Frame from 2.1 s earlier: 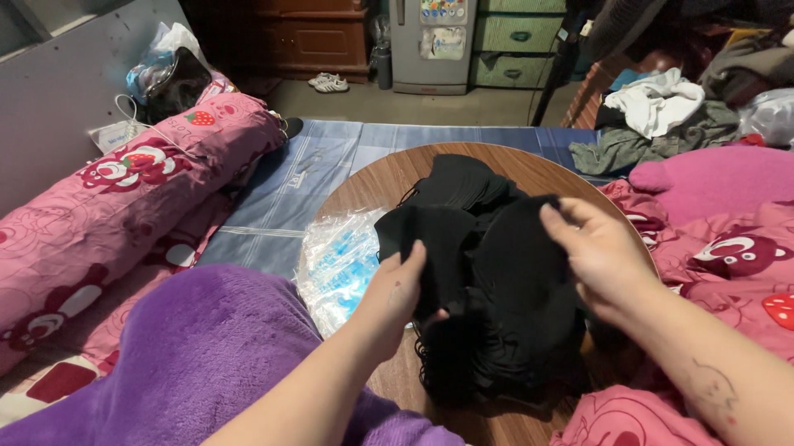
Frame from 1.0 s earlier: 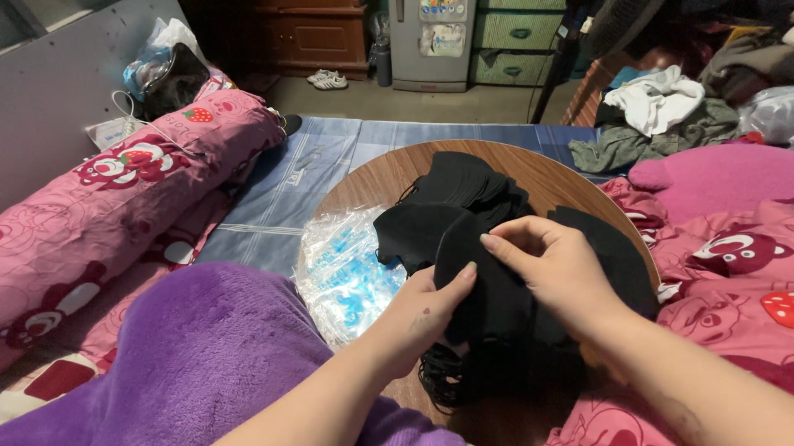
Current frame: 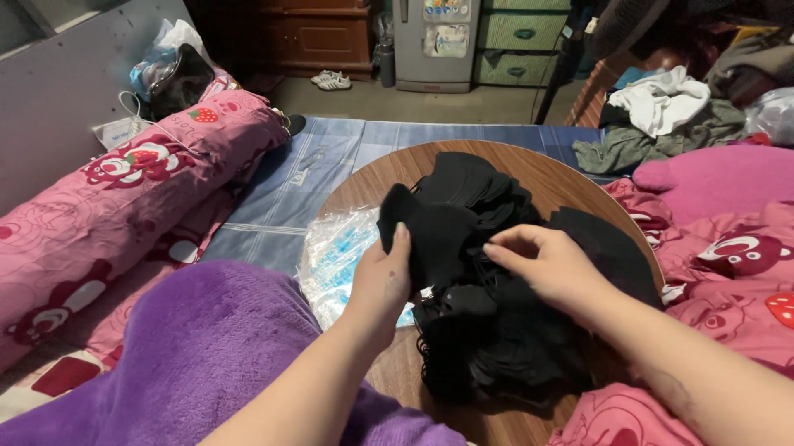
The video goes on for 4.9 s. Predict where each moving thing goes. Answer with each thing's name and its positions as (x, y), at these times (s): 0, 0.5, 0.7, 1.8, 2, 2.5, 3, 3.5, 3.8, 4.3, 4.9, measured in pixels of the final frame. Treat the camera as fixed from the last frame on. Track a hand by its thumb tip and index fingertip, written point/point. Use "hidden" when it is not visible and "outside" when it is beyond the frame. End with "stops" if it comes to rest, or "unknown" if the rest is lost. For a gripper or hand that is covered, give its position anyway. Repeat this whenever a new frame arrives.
stack of black face masks: (427, 239) (417, 242) (417, 243) (427, 249) (430, 244) (462, 268) (464, 266) (459, 264) (455, 266) (407, 231) (392, 233)
black face mask: hidden hidden hidden (488, 227) (470, 247) (473, 261) (470, 262) hidden hidden hidden hidden
left hand: (399, 223)/(420, 250) (382, 229)/(405, 254) (383, 230)/(406, 255) (426, 230)/(442, 254) (438, 224)/(457, 252) (416, 212)/(460, 243) (458, 242)/(469, 264) (457, 247)/(465, 271) (454, 243)/(463, 275) (377, 214)/(399, 243) (364, 222)/(383, 243)
right hand: (493, 252)/(493, 244) (468, 261)/(461, 239) (464, 267)/(458, 237) (508, 199)/(516, 179) (490, 213)/(495, 192) (487, 227)/(487, 207) (485, 234)/(484, 214) (479, 228)/(466, 218) (476, 248)/(467, 217) (475, 243)/(471, 227) (446, 263)/(432, 231)

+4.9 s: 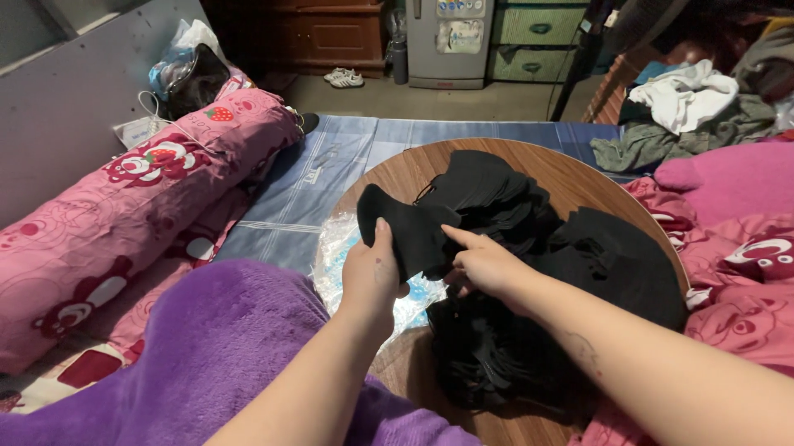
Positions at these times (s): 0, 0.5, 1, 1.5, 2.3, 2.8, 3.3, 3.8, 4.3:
stack of black face masks: (404, 233) (406, 235) (469, 274) (489, 280) (486, 280) (488, 296) (458, 259) (443, 255) (454, 258)
black face mask: hidden (488, 223) (531, 268) (506, 277) hidden hidden hidden hidden hidden
left hand: (377, 222)/(395, 243) (384, 221)/(393, 245) (468, 249)/(492, 293) (431, 231)/(497, 264) (485, 268)/(497, 295) (490, 283)/(489, 314) (436, 235)/(453, 264) (420, 228)/(437, 258) (434, 233)/(448, 266)
right hand: (459, 263)/(445, 230) (524, 207)/(518, 191) (540, 237)/(530, 199) (510, 246)/(509, 226) (497, 256)/(494, 222) (490, 272)/(473, 242) (523, 285)/(513, 247) (579, 267)/(589, 254) (574, 301)/(594, 282)

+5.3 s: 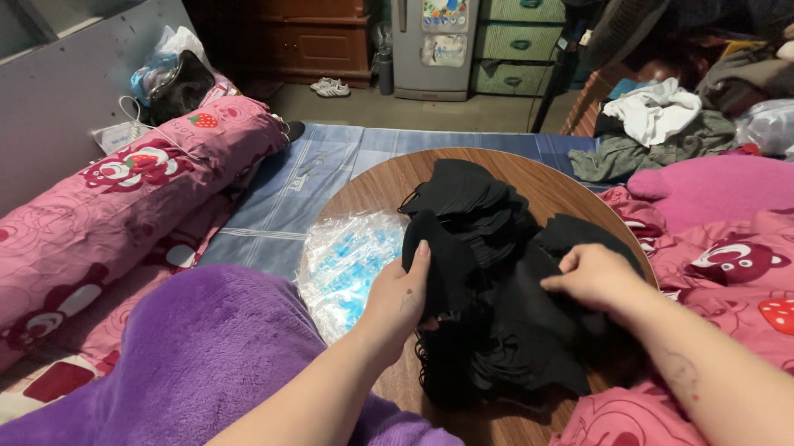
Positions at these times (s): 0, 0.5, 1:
stack of black face masks: (440, 263) (451, 274) (467, 297)
black face mask: (541, 287) (515, 297) (497, 304)
left hand: (425, 240)/(433, 269) (442, 252)/(450, 285) (472, 275)/(465, 305)
right hand: (541, 289)/(565, 280) (527, 262)/(520, 254) (508, 274)/(507, 261)

